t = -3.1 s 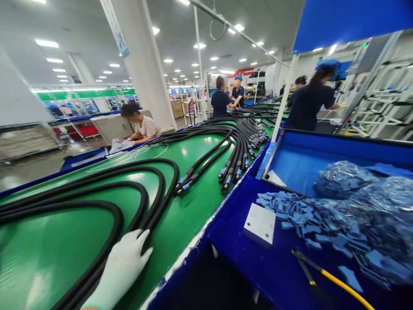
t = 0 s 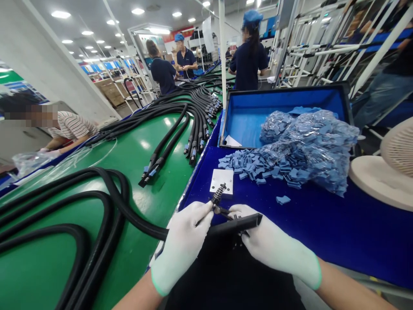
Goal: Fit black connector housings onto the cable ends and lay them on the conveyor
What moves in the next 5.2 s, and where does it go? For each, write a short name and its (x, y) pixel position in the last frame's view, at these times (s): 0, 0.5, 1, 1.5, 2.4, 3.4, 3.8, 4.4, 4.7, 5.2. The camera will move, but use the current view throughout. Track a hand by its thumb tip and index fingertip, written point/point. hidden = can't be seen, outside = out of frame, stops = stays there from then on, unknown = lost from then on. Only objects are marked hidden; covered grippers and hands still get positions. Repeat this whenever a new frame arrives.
black corrugated hose with handle: (103, 174) (110, 173) (118, 175) (124, 177) (130, 184) (173, 172) (157, 113) (176, 123) (174, 129) (136, 145)
pliers with yellow and black handles: (231, 215) (234, 211) (247, 208) (260, 206) stops
small blue plastic clip: (283, 200) (283, 200) (283, 200) (283, 200) (283, 200) (283, 200) (284, 193) (224, 172) (214, 170) (151, 204)
left hand: (213, 211)/(216, 212) (220, 195)/(226, 192) (224, 195)/(226, 189) (230, 204)/(234, 192) (233, 234)/(241, 234) (197, 196)/(197, 192) (212, 151)/(210, 149) (219, 156)/(217, 152) (221, 156)/(219, 151) (145, 197)/(141, 195)
right hand: (244, 227)/(228, 220) (240, 221)/(232, 203) unknown

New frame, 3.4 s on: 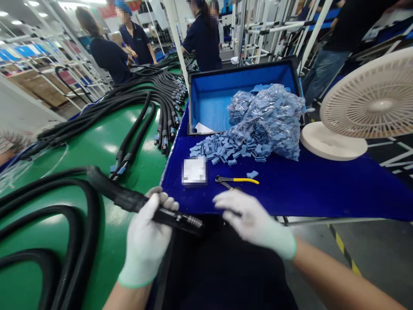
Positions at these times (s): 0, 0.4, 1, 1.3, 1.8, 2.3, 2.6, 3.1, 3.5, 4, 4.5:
black corrugated hose with handle: (92, 175) (63, 102) (110, 115) (114, 123) (26, 152) (90, 147) stops
black corrugated hose with handle: (89, 191) (89, 191) (89, 191) (89, 191) (89, 191) (3, 206) hidden (59, 185) (52, 188) (57, 184) (54, 187)
pliers with yellow and black handles: (235, 183) (235, 183) (235, 183) (235, 183) (235, 183) (235, 183) (235, 183) (231, 186) (213, 198) (204, 201) (205, 201)
small blue plastic clip: (252, 174) (251, 169) (187, 162) (175, 162) (93, 220) (142, 190) stops
left hand: (160, 194)/(161, 189) (167, 142)/(165, 140) (181, 146)/(180, 143) (183, 146)/(181, 141) (103, 210)/(100, 209) unknown
right hand: (229, 215)/(216, 204) (253, 172)/(248, 169) (191, 167)/(193, 170) (179, 170)/(189, 172) (182, 174)/(187, 177) (158, 220)/(154, 211) (139, 298)/(127, 261) (233, 202)/(236, 198) (228, 209)/(209, 207) (214, 210)/(189, 197) (212, 207)/(204, 208)

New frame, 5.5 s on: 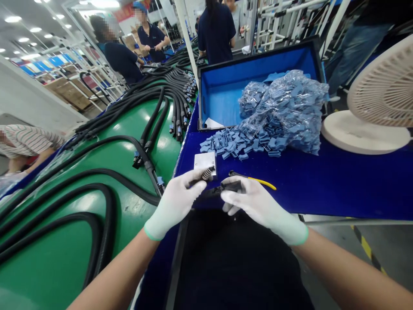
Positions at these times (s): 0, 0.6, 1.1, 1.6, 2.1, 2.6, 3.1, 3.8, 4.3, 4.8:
black corrugated hose with handle: (103, 172) (107, 179) (135, 167) (70, 91) (112, 103) (121, 106) (100, 145) (114, 144) stops
black corrugated hose with handle: (103, 188) (103, 188) (103, 188) (103, 188) (103, 188) (103, 188) (103, 188) (4, 186) (97, 185) (89, 190)
pliers with yellow and black handles: (252, 181) (252, 181) (252, 181) (252, 181) (252, 181) (252, 181) (252, 181) (252, 181) (252, 181) (225, 189)
small blue plastic clip: hidden hidden hidden hidden (233, 155) (190, 156) (132, 204) (142, 198) stops
left hand: (207, 181)/(211, 171) (215, 203)/(225, 194) (194, 195)/(203, 191) (183, 137)/(177, 133) (194, 137)/(190, 134) (194, 138)/(190, 135) (128, 195)/(126, 196) (55, 229)/(66, 205) (194, 222)/(201, 217) (194, 189)/(195, 181)
right hand: (224, 196)/(223, 184) (222, 216)/(219, 195) (223, 215)/(225, 191) (244, 158)/(239, 151) (233, 158)/(230, 156) (191, 164)/(201, 165) (195, 165)/(196, 167) (156, 272)/(145, 225) (228, 221)/(231, 215) (239, 199)/(227, 196)

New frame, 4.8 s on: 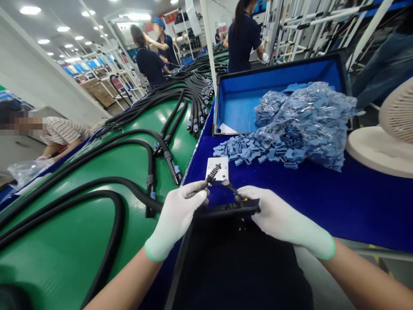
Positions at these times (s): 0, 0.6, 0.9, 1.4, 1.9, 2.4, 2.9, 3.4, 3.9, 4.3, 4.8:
black corrugated hose with handle: (116, 180) (118, 179) (125, 176) (131, 172) (143, 169) (140, 182) (152, 160) (116, 111) (138, 119) (143, 124) (133, 147)
pliers with yellow and black handles: (238, 195) (232, 203) (232, 196) (242, 193) (268, 190) stops
small blue plastic clip: hidden hidden hidden hidden hidden hidden hidden (253, 159) (232, 161) (208, 158) (144, 200)
left hand: (208, 191)/(208, 183) (211, 186)/(214, 178) (219, 177)/(221, 172) (218, 172)/(219, 169) (226, 201)/(237, 196) (236, 213)/(235, 177) (195, 187)/(207, 189) (200, 140)/(199, 137) (211, 143)/(209, 141) (211, 144)/(209, 140) (144, 187)/(140, 190)
right hand: (252, 208)/(240, 202) (242, 213)/(235, 213) (235, 208)/(228, 200) (255, 201)/(246, 198) (235, 210)/(233, 187) (240, 222)/(229, 185) (228, 223)/(225, 203) (250, 161)/(250, 157) (231, 166)/(228, 164) (205, 168)/(217, 167) (208, 170)/(210, 171)

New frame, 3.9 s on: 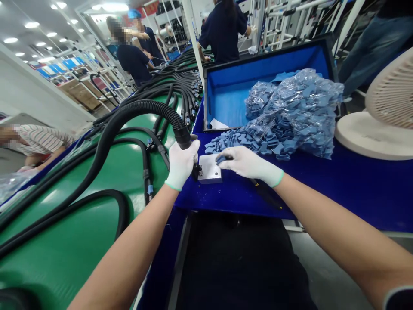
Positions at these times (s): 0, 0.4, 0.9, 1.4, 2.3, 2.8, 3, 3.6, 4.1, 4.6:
black corrugated hose with handle: (116, 122) (123, 126) (116, 153) (122, 151) stops
black corrugated hose with handle: (118, 195) (118, 195) (118, 195) (83, 196) hidden (102, 177) (109, 180) (76, 186) (94, 181) (117, 178)
pliers with yellow and black handles: (263, 191) (263, 191) (263, 191) (263, 191) (263, 191) (263, 191) (263, 191) (217, 194) (218, 198) (221, 191)
small blue plastic clip: (221, 159) (195, 159) (131, 210) (153, 193) stops
left hand: (199, 141)/(197, 140) (199, 142)/(197, 138) (133, 194)/(130, 196) unknown
right hand: (222, 164)/(219, 162) (196, 168)/(209, 166) (199, 170)/(202, 171) (200, 170)/(201, 172) (144, 261)/(145, 216) (218, 248)/(213, 242) (244, 213)/(246, 204) (235, 211)/(209, 198) (232, 210)/(222, 212) (229, 204)/(226, 204)

